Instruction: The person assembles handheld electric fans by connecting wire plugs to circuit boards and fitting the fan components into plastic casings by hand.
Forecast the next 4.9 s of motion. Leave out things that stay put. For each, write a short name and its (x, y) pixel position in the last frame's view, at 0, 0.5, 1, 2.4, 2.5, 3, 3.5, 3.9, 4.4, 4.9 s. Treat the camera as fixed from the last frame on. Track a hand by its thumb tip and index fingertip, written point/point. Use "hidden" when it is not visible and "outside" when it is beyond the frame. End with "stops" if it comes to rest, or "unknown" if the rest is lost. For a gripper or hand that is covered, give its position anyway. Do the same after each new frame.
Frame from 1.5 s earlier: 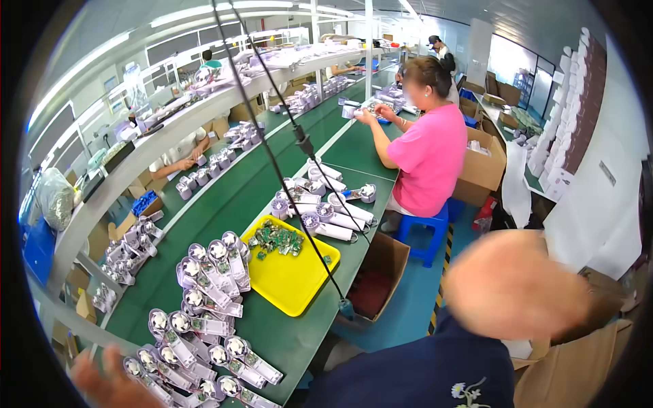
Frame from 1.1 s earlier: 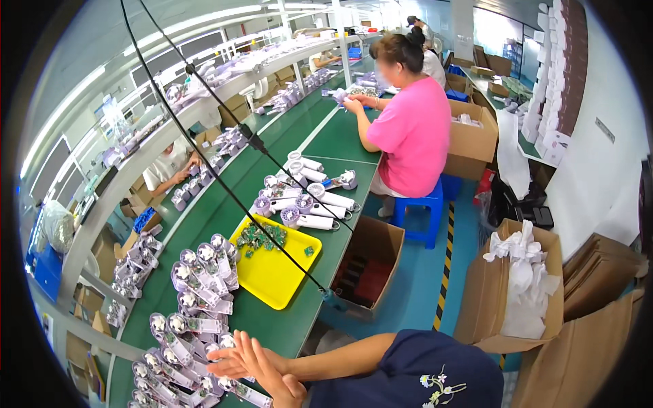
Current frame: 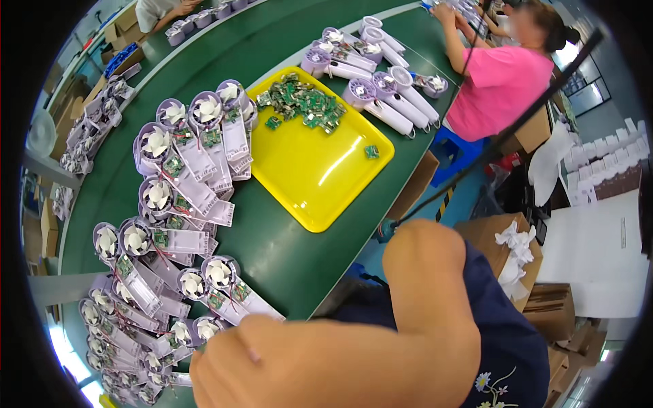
purple handheld fan with open casing: (240, 292) (240, 292) (240, 292) (265, 283) (264, 285) (265, 290) (269, 286) (273, 284) stops
left hand: (229, 362)/(229, 367) (228, 325)/(224, 329) (269, 361)/(244, 366) (304, 292)/(281, 282) (303, 293)/(281, 283) (300, 298)/(283, 289) (317, 299)/(290, 290) (323, 298)/(292, 289) (318, 305)/(299, 288) (319, 304)/(300, 288)
right hand: (354, 372)/(351, 381) (281, 401)/(253, 393) (281, 316)/(262, 312) (287, 262)/(281, 256) (287, 265)/(282, 260) (286, 277)/(279, 272) (294, 276)/(291, 273) (297, 273)/(298, 270) (305, 265)/(310, 264) (297, 271)/(309, 270)

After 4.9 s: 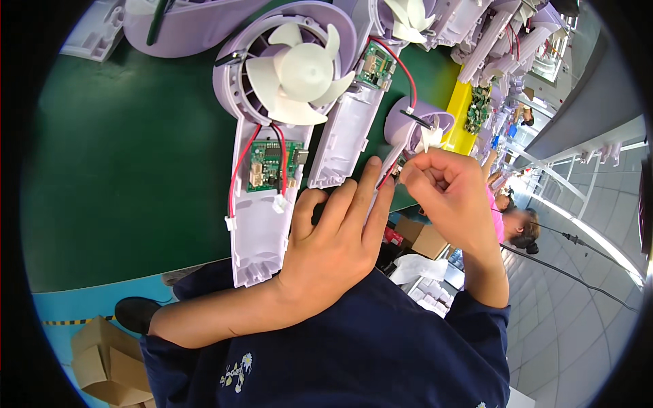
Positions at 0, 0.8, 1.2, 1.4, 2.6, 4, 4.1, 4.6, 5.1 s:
left hand: (363, 217)/(374, 183) (363, 220)/(377, 185) (366, 220)/(383, 183) (365, 220)/(382, 183) (359, 215)/(382, 179) (351, 185)/(370, 158) (351, 188)/(372, 162) (354, 189)/(376, 168) (350, 191)/(370, 173)
right hand: (404, 171)/(407, 182) (407, 173)/(411, 179) (408, 181)/(414, 176) (411, 177)/(414, 171) (407, 174)/(410, 167) (372, 176)/(373, 169) (373, 176)/(377, 169) (393, 178)/(401, 170) (405, 179)/(407, 169)

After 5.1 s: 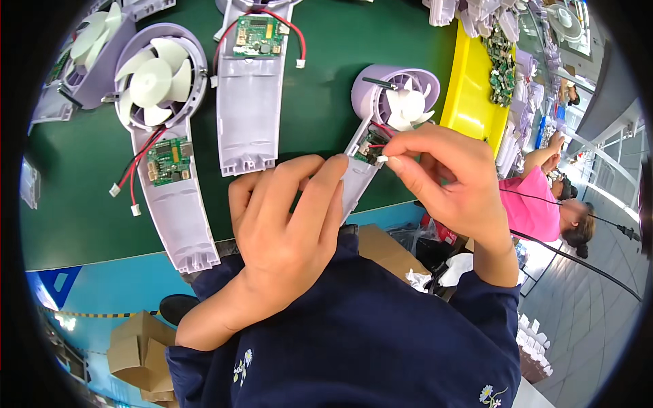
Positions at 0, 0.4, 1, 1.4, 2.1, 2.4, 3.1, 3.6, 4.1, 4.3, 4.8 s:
purple handheld fan with open casing: (373, 143) (378, 141) (390, 122) (387, 123) (379, 124) (381, 137) (385, 132) (390, 102) stops
left hand: (330, 183)/(340, 159) (338, 185)/(351, 158) (370, 166)/(373, 148) (364, 161)/(360, 148) (377, 201)/(360, 127) (341, 182)/(354, 122) (355, 172)/(350, 145) (351, 167)/(347, 122) (345, 167)/(340, 106) stops
right hand: (394, 163)/(393, 151) (394, 162)/(395, 152) (397, 154)/(396, 143) (400, 148)/(394, 138) (379, 147)/(378, 136) (402, 142)/(396, 133) (412, 164)/(410, 153) (416, 157)/(414, 152) (414, 135)/(410, 127) (407, 137)/(403, 132) (405, 139)/(397, 130)

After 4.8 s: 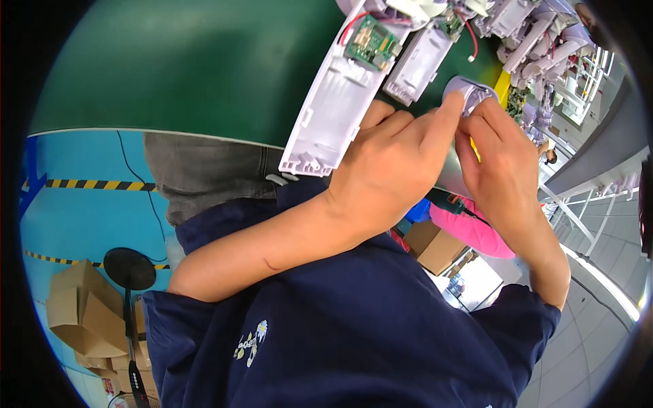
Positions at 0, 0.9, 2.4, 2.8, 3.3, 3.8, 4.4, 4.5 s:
purple handheld fan with open casing: (466, 108) (450, 125) (488, 112) stops
purple handheld fan with open casing: (437, 39) (437, 39) (427, 109) (441, 114) stops
left hand: (419, 135)/(455, 96) (414, 134)/(448, 102) (353, 192)/(383, 178) (381, 157)/(421, 138) (379, 157)/(410, 127) (386, 172)/(415, 137) (391, 182)/(422, 146) (391, 183)/(421, 146)
right hand: (462, 135)/(463, 127) (457, 129)/(463, 126) (417, 137)/(425, 125) (424, 123)/(433, 108) (431, 123)/(434, 123) (433, 133)/(435, 136) (438, 146)/(447, 150) (437, 146)/(447, 150)

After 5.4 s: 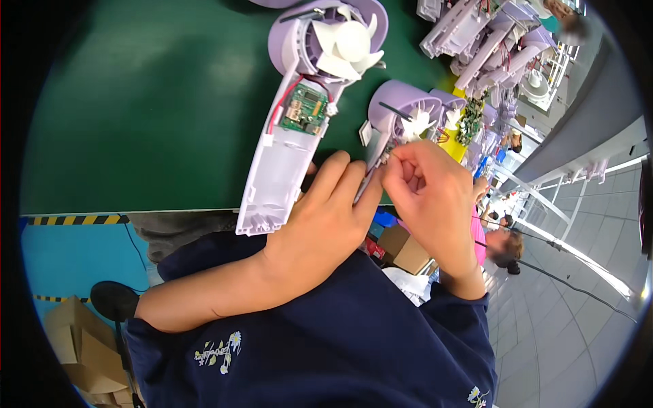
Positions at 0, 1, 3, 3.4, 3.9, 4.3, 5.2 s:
purple handheld fan with open casing: (388, 146) (391, 150) (379, 151) (377, 152) (379, 152) (381, 155) (371, 149)
left hand: (352, 208)/(371, 176) (353, 212)/(374, 177) (354, 173)/(358, 163) (336, 178)/(357, 157) (336, 181)/(359, 157) (341, 182)/(361, 153) (342, 168)/(347, 142)
right hand: (394, 166)/(402, 165) (400, 172)/(400, 166) (354, 193)/(368, 159) (356, 183)/(366, 158) (372, 178)/(372, 164) (384, 172)/(391, 163) (360, 163)/(365, 155)

